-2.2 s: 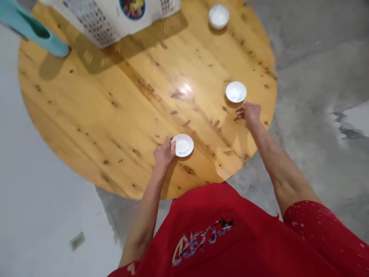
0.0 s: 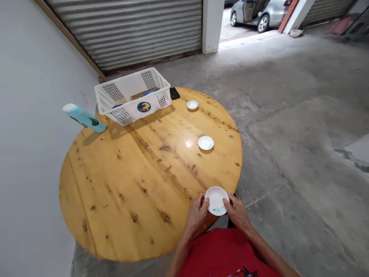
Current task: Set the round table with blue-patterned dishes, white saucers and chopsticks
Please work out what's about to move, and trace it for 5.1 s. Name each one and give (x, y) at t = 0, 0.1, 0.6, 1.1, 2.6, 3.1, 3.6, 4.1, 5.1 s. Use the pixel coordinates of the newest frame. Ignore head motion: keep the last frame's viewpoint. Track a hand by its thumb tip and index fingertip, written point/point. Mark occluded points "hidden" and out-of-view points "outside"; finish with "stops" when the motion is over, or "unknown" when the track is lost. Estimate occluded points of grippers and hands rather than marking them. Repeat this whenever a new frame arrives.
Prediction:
white saucer with green motif: (217, 200) (227, 195) (242, 165) (209, 142) (204, 143) (203, 143) (204, 142) (204, 142) (202, 145)
white saucer with patterned rim: (192, 105) (192, 105) (192, 105) (192, 105) (192, 105) (192, 105) (191, 105) (195, 118) (200, 118)
left hand: (208, 199)/(207, 206) (218, 192)/(218, 198) (238, 167)/(239, 171) (205, 146)/(207, 150) (199, 145)/(198, 149) (203, 143)/(203, 147) stops
right hand: (224, 199)/(221, 201) (234, 191)/(229, 191) (248, 160)/(242, 161) (216, 140)/(211, 139) (207, 137)/(201, 137) (201, 118)/(199, 120) (194, 103)/(193, 106) (199, 116)/(197, 119) (207, 133)/(207, 138)

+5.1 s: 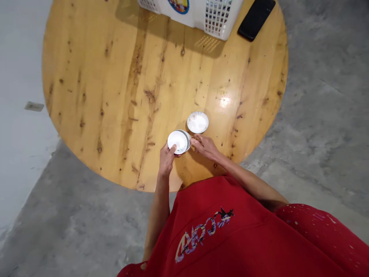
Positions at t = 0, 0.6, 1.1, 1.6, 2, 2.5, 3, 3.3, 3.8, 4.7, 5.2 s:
white saucer with green motif: (178, 142) (183, 142) (191, 127) (195, 122) (195, 123) (199, 141) (215, 162) (222, 177) (285, 176) outside outside
left hand: (177, 144)/(178, 141) (178, 143)/(175, 140) (182, 129)/(185, 128) (186, 124)/(186, 120) (188, 122)/(188, 123) (198, 140)/(193, 142) (220, 163)/(215, 157) (224, 180)/(219, 172) (305, 181)/(283, 166) outside outside
right hand: (192, 140)/(193, 140) (189, 143)/(190, 141) (201, 128)/(199, 121) (205, 122)/(204, 120) (204, 122)/(204, 122) (208, 141)/(206, 138) (225, 163)/(222, 156) (233, 181)/(227, 174) (300, 178)/(291, 164) outside outside/(365, 52)

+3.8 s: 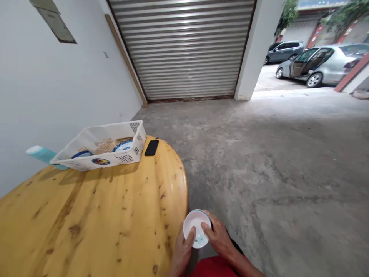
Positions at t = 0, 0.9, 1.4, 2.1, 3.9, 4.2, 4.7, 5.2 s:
white saucer with green motif: (197, 229) (217, 152) (196, 136) (162, 119) (99, 146) stops
left hand: (196, 224)/(195, 219) (209, 145)/(214, 149) (189, 132)/(191, 136) (162, 118)/(161, 124) (103, 143)/(99, 148) (104, 144)/(100, 148) unknown
right hand: (203, 222)/(198, 213) (220, 151)/(219, 153) (197, 135)/(198, 140) (162, 116)/(162, 120) (99, 145)/(98, 147) (101, 146)/(100, 147) (101, 145)/(100, 146) (99, 130)/(96, 132)

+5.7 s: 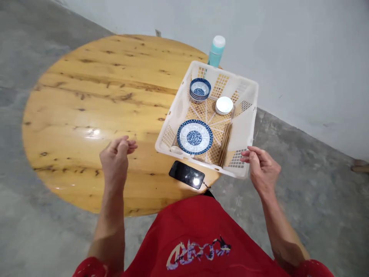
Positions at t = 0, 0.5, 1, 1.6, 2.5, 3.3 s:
left hand: (128, 142)/(131, 138) (138, 185)/(143, 180) (157, 201)/(159, 194) (179, 219)/(180, 211) (138, 232)/(143, 221) (119, 228)/(128, 216)
right hand: (252, 154)/(247, 150) (216, 157)/(214, 154) (216, 158)/(213, 155) (218, 160)/(213, 157) (216, 157)/(215, 153) (218, 157)/(218, 157)

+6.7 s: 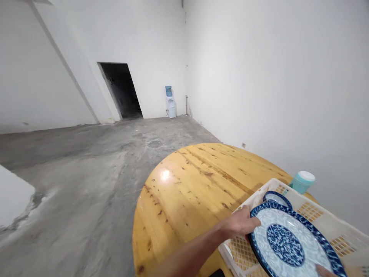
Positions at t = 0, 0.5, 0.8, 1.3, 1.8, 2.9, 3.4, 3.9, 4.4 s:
blue-patterned plate: (252, 257) (244, 256) (205, 275) outside (72, 264) (114, 176) (126, 176) (161, 168) (186, 171)

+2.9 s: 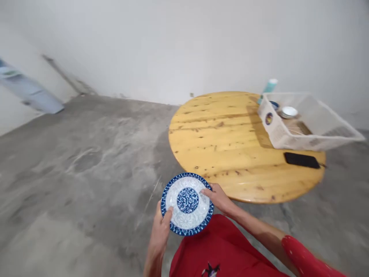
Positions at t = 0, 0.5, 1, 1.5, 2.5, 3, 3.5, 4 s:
blue-patterned plate: (187, 201) (192, 186) (200, 148) (216, 132) (222, 124) (224, 121) (224, 119) (228, 112)
left hand: (172, 206)/(170, 198) (180, 180)/(181, 176) (193, 143)/(192, 143) (210, 126)/(211, 127) unknown
right hand: (202, 191)/(201, 195) (206, 185)/(204, 189) (211, 150)/(208, 154) (223, 136)/(222, 139) unknown

